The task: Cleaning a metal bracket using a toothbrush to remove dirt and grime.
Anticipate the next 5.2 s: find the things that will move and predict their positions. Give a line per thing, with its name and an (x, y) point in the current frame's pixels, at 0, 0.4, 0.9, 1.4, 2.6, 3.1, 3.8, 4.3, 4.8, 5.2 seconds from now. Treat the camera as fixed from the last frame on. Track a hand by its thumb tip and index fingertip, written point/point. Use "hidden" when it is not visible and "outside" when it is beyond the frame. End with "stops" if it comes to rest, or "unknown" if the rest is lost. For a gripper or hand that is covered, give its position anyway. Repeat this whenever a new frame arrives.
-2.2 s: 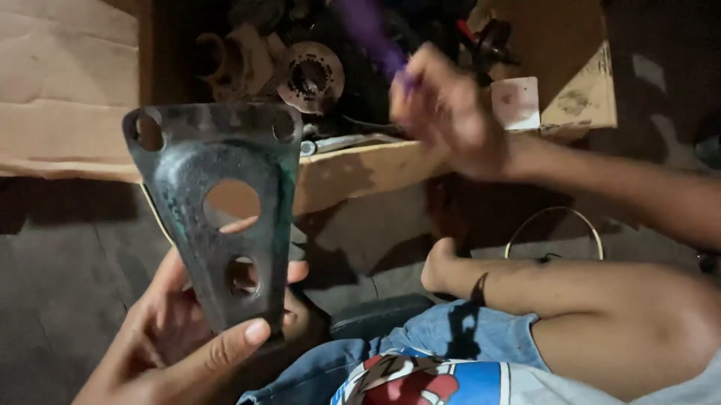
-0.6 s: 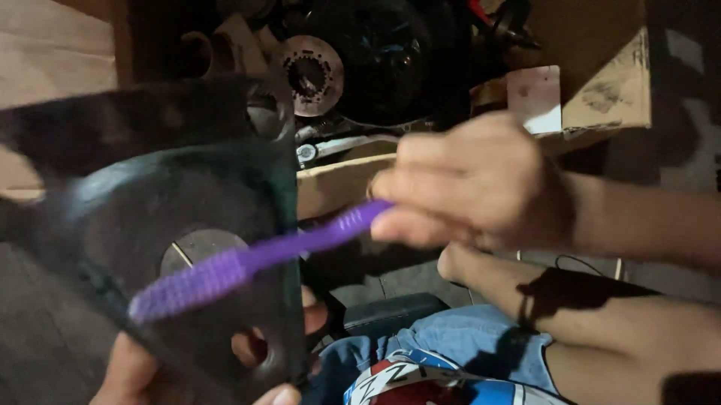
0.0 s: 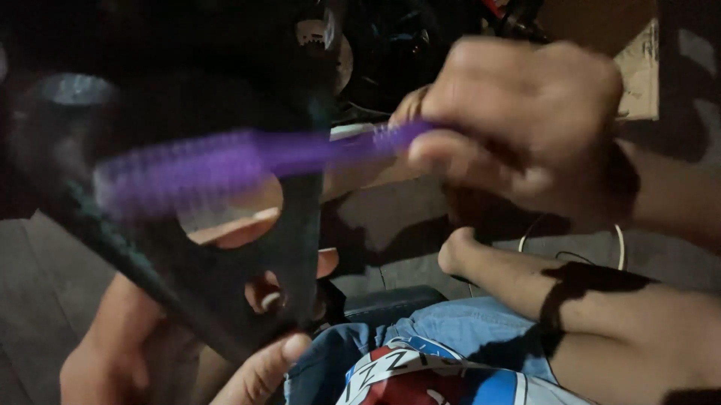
black triangular metal bracket: (197, 141) (205, 130) (196, 128) (193, 129) (208, 126) (209, 132) (216, 129) (238, 145) (209, 141) (201, 145)
purple toothbrush: (310, 152) (296, 152) (294, 120) (299, 214) (276, 134) (276, 186) (267, 171) (257, 101) (265, 109) (262, 105)
left hand: (321, 374)/(267, 251) (291, 340)/(253, 200) (284, 329)/(251, 189) (285, 328)/(247, 195) (294, 329)/(269, 187) (280, 328)/(263, 237) (274, 309)/(260, 225) (297, 313)/(280, 192) (273, 314)/(253, 185) (274, 316)/(253, 183)
right hand: (412, 156)/(423, 133) (384, 159)/(395, 118) (388, 131)/(395, 105) (374, 189)/(385, 156) (356, 137)/(378, 109) (353, 170)/(375, 153) (338, 150)/(359, 127) (342, 102)/(359, 98) (349, 110)/(366, 95) (343, 102)/(360, 94)

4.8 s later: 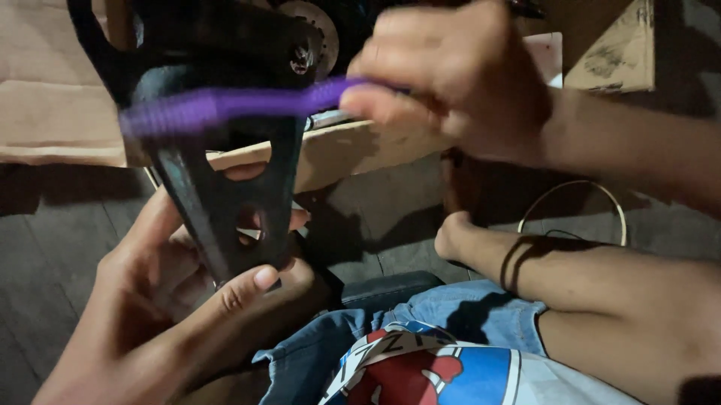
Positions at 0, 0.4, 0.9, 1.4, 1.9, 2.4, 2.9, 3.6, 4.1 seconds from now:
purple toothbrush: (270, 102) (268, 98) (267, 144) (274, 174) (279, 159) (275, 190) (262, 136) (280, 206) (292, 215)
left hand: (274, 290)/(258, 172) (275, 292)/(258, 170) (267, 289)/(258, 191) (262, 298)/(259, 203) (263, 303)/(262, 192) (262, 300)/(263, 205) (263, 303)/(260, 189) (270, 306)/(265, 189) (263, 305)/(260, 176)
right hand: (347, 103)/(363, 90) (341, 95)/(358, 89) (335, 131)/(350, 113) (345, 158)/(349, 141) (346, 146)/(354, 127) (335, 162)/(355, 133) (343, 123)/(359, 112) (335, 176)/(359, 159) (341, 169)/(358, 143)

